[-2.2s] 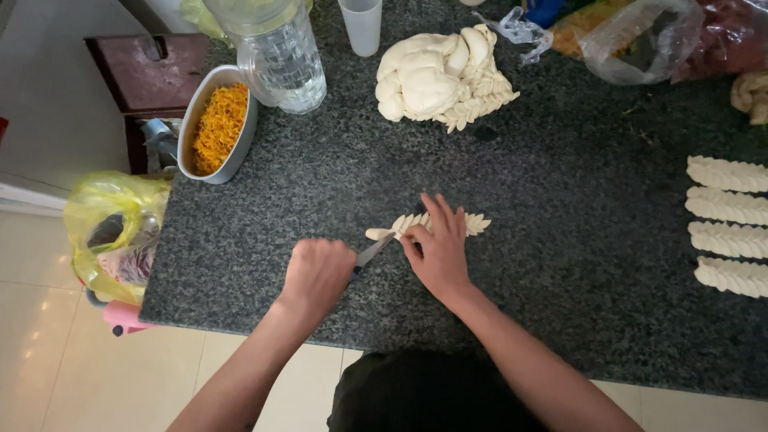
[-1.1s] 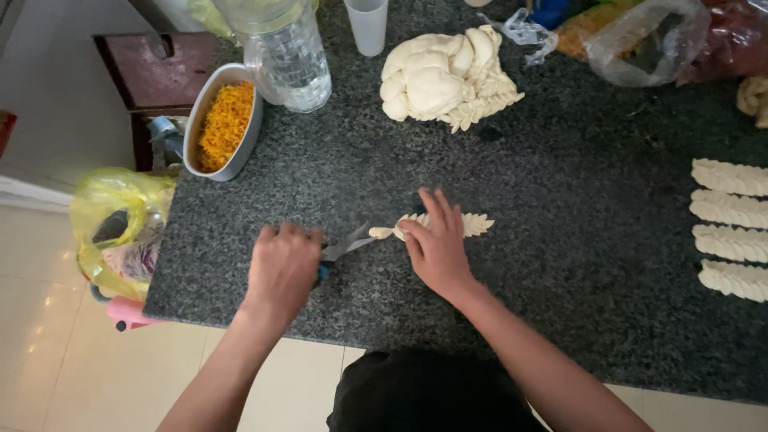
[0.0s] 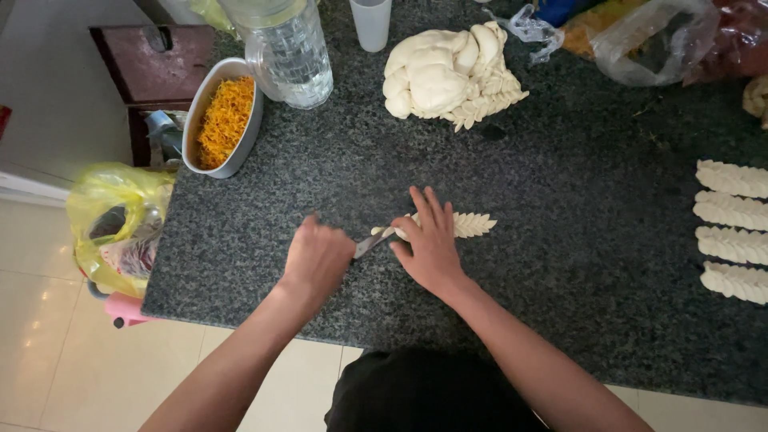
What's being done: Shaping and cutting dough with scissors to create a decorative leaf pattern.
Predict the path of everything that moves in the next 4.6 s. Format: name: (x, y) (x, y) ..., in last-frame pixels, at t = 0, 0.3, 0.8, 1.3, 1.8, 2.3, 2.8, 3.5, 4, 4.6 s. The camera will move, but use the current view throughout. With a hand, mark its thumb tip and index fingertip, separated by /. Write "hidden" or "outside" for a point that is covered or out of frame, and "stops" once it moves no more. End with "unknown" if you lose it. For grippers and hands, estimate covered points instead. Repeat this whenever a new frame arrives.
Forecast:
blue-handled scissors: (359, 250) (355, 254) (340, 261) (336, 259) (331, 263) (329, 263) (337, 249) (350, 246) (355, 252) (358, 261)
left hand: (328, 246)/(332, 257) (320, 253)/(329, 263) (306, 267)/(312, 273) (307, 268)/(307, 266) (305, 275)/(305, 269) (303, 278)/(306, 267) (321, 245)/(317, 232) (321, 238)/(327, 250) (321, 253)/(330, 265) (324, 261)/(332, 273)
right hand: (394, 238)/(395, 225) (393, 230)/(398, 226) (402, 223)/(407, 202) (388, 250)/(391, 219) (393, 246)/(401, 216) (396, 256)/(392, 228) (406, 232)/(399, 224) (395, 234)/(389, 229) (389, 232)/(388, 229) (396, 243)/(402, 239)

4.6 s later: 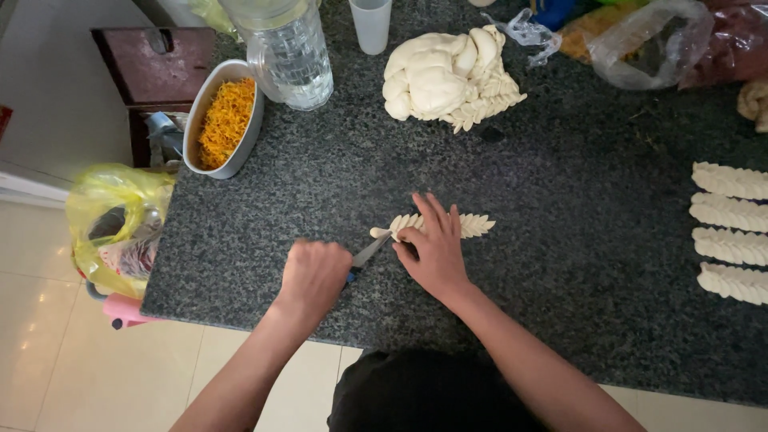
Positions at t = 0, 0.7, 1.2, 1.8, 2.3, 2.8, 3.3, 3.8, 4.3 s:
blue-handled scissors: (359, 260) (357, 258) (337, 252) (340, 247) (344, 247) (341, 251) (334, 257) (333, 258) (328, 259)
left hand: (325, 260)/(333, 273) (324, 259)/(332, 270) (305, 248)/(315, 252) (316, 233)/(315, 237) (315, 238)/(320, 252) (304, 256)/(315, 268) (303, 257)/(309, 264) (301, 260)/(306, 265) (296, 267)/(301, 269)
right hand: (395, 243)/(402, 239) (400, 241)/(415, 233) (402, 234)/(407, 225) (387, 231)/(384, 231) (389, 228)/(385, 224) (386, 226)/(391, 224) (387, 219)/(392, 203) (387, 236)/(382, 218) (388, 243)/(383, 225)

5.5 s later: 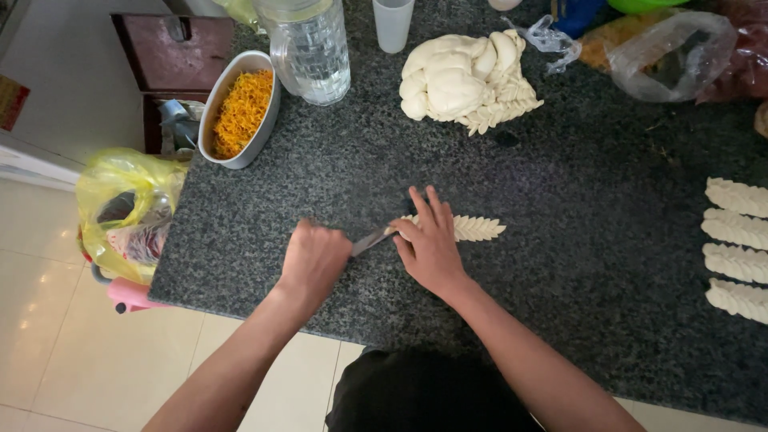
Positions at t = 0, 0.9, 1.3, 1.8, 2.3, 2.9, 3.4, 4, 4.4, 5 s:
blue-handled scissors: (356, 248) (363, 259) (363, 257) (332, 253) (335, 256) (341, 254) (350, 250) (357, 254) (343, 256) (338, 262)
left hand: (326, 243)/(332, 257) (330, 259)/(339, 273) (329, 260)/(340, 272) (299, 259)/(306, 268) (304, 262)/(309, 265) (317, 249)/(319, 236) (325, 241)/(326, 245) (324, 257)/(333, 269) (311, 258)/(318, 265) (308, 272)/(313, 269)
right hand: (395, 235)/(391, 225) (403, 239)/(408, 239) (404, 231)/(417, 223) (404, 240)/(402, 232) (405, 252)/(398, 235) (400, 231)/(397, 230) (396, 230)/(391, 229) (389, 231)/(394, 226) (397, 222)/(401, 207) (392, 243)/(394, 220)

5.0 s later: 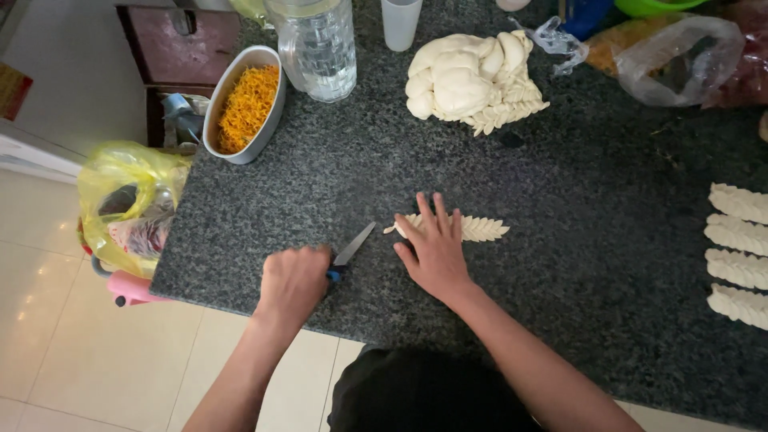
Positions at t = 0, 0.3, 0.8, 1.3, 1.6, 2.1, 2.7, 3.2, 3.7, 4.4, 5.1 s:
blue-handled scissors: (340, 260) (335, 261) (332, 267) (326, 254) (318, 243) (313, 233) (299, 237) (334, 211) stops
leaf-patterned dough strip: (449, 228) (449, 227) (450, 227) (451, 226) (449, 224) (449, 226) (448, 232) (448, 232) (468, 224) (463, 223) (515, 239)
left hand: (310, 270)/(315, 267) (307, 274)/(309, 270) (302, 282)/(309, 271) (297, 271)/(303, 255) (309, 272)/(290, 250) (308, 269)/(288, 238) (300, 272)/(283, 238) (422, 225)/(406, 223) (447, 212)/(436, 211) (462, 209)/(441, 194) (567, 242)/(545, 216)
right hand: (394, 243)/(396, 219) (381, 240)/(394, 225) (398, 227)/(406, 228) (403, 224)/(434, 190) (397, 226)/(434, 187) (417, 218)/(450, 187) (515, 227)/(533, 204) (545, 241)/(561, 223) (562, 230)/(575, 215) (567, 229)/(572, 214) (585, 245)/(525, 251)

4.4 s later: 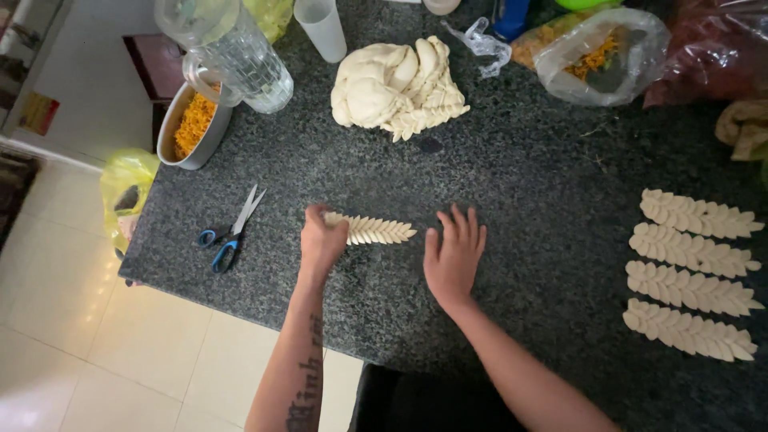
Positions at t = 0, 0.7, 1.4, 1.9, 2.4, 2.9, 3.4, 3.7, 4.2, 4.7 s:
leaf-patterned dough strip: (368, 229) (389, 245) (431, 256) (460, 225) (447, 221) (458, 228) (475, 240) (482, 238) (487, 228) (486, 231)
left hand: (342, 220)/(326, 207) (397, 251)/(384, 225) (415, 273)/(399, 255) (454, 245)/(436, 232) (446, 251)/(417, 245) (430, 266)/(413, 244) (490, 191)/(488, 178) (500, 180)/(508, 177) (501, 188)/(515, 181) (502, 189)/(516, 172)
right hand: (431, 229)/(439, 213) (462, 241)/(408, 254) (488, 239)/(484, 242) (496, 202)/(495, 199) (477, 207)/(486, 189) (502, 199)/(510, 180) (498, 195)/(504, 185) (514, 195)/(517, 176) (526, 190)/(525, 181) (521, 195)/(520, 174)

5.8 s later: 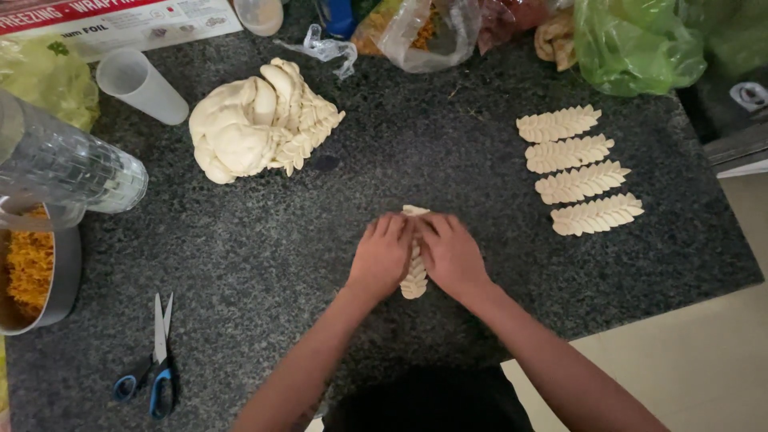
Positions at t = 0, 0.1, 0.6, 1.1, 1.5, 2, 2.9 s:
left hand: (411, 239)/(411, 220) (409, 233)/(413, 214) (410, 247)/(412, 225) (411, 249)/(412, 228) (406, 245)/(409, 224) (405, 260)/(406, 236) (409, 262)/(406, 243)
right hand: (423, 241)/(415, 222) (423, 232)/(418, 214) (417, 249)/(411, 226) (418, 252)/(415, 234) (419, 246)/(416, 228) (414, 265)/(409, 244) (417, 269)/(412, 251)

